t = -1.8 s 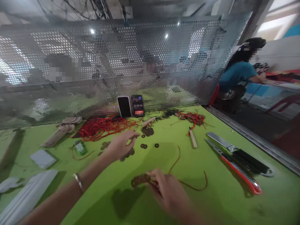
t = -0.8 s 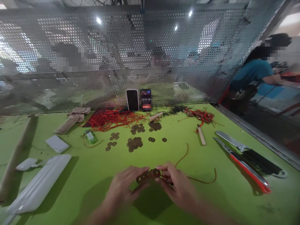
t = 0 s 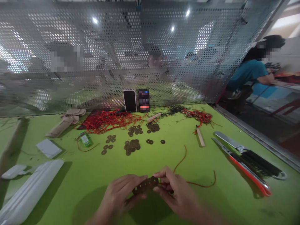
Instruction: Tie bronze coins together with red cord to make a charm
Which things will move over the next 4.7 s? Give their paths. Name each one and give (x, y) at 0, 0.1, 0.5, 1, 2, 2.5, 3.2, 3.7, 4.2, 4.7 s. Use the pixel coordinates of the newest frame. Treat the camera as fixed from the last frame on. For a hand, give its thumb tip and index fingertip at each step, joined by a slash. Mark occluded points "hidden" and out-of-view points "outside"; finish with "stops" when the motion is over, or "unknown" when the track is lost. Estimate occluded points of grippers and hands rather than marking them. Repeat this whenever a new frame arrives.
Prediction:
bronze coin charm with red cord: (146, 185) (146, 185) (144, 188) (146, 185) (142, 183) (144, 180) (146, 176) (155, 163) (135, 165) (129, 168)
left hand: (146, 196)/(147, 180) (146, 195)/(146, 180) (152, 198)/(149, 176) (150, 190)/(151, 180) (148, 103)/(139, 96) (149, 98)/(136, 94) (154, 99)/(139, 90) (149, 168)/(152, 157) (134, 172)/(134, 159) (129, 177)/(130, 165)

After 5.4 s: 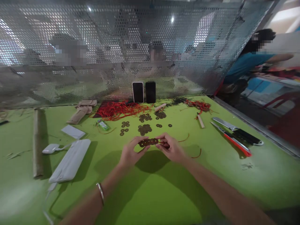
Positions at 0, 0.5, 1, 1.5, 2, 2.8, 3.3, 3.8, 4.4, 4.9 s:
bronze coin charm with red cord: (149, 142) (149, 144) (149, 147) (149, 148) (150, 147) (151, 147) (152, 143) (152, 144) stops
left hand: (149, 147)/(148, 138) (149, 149)/(150, 141) (151, 151)/(151, 144) (152, 152)/(153, 144) (152, 151)/(152, 142) (150, 151)/(151, 143) (147, 149)/(147, 140) (147, 149)/(149, 140) (148, 150)/(147, 141) (148, 150)/(148, 142)
right hand: (156, 146)/(155, 142) (156, 149)/(156, 144) (156, 150)/(155, 145) (156, 153)/(154, 148) (157, 152)/(155, 147) (158, 151)/(157, 146) (161, 147)/(160, 142) (160, 149)/(159, 144) (160, 148)/(160, 143) (159, 151)/(158, 146)

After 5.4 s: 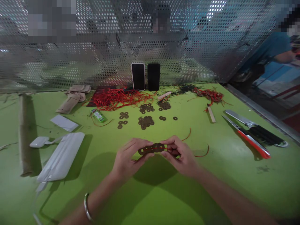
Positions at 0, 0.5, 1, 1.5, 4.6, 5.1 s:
left hand: (152, 154)/(153, 145) (156, 157)/(156, 147) (155, 156)/(154, 146) (156, 158)/(156, 144) (131, 141)/(122, 127) (130, 144)/(121, 130)

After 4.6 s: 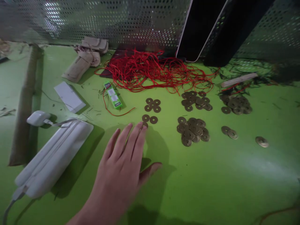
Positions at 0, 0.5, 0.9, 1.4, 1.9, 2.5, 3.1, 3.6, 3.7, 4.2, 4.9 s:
left hand: (160, 162)/(147, 128) (155, 159)/(144, 130) (155, 153)/(144, 129) (163, 166)/(169, 150) outside unknown

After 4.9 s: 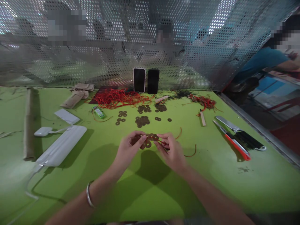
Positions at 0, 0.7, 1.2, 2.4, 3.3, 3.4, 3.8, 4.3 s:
left hand: (147, 137)/(147, 137) (152, 142)/(150, 141) (152, 143)/(152, 142) (152, 143)/(153, 141) (150, 140)/(150, 140) (151, 140)/(150, 140) (148, 138)/(148, 138) (147, 137)/(147, 137)
right hand: (155, 144)/(156, 139) (157, 142)/(158, 137) (155, 144)/(156, 139) (154, 144)/(153, 140) (159, 138)/(156, 136) (158, 140)/(155, 137) (171, 130)/(168, 129) (191, 125)/(190, 121)

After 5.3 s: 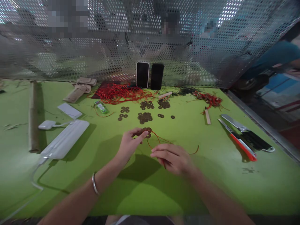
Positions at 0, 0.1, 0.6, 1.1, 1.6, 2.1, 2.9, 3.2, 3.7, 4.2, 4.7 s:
bronze coin charm with red cord: (146, 132) (146, 132) (147, 133) (146, 133) (147, 134) (151, 137) (152, 139) (148, 144) (149, 144) (150, 140) (150, 140)
left hand: (149, 132)/(149, 133) (149, 133)/(149, 133) (150, 134)/(150, 134) (150, 133)/(149, 133) (151, 133)/(151, 132) (155, 138)/(155, 138) (155, 141)/(157, 140) (145, 143)/(155, 145) (149, 146)/(152, 146) (147, 142)/(150, 141) (148, 142)/(151, 142)
right hand: (158, 155)/(151, 156) (158, 156)/(152, 156) (158, 152)/(153, 151) (162, 147)/(156, 147) (157, 150)/(148, 144) (161, 137)/(159, 137) (212, 113)/(211, 116) (208, 112)/(207, 116) (185, 123)/(184, 115) (159, 141)/(156, 138) (158, 140)/(153, 137)

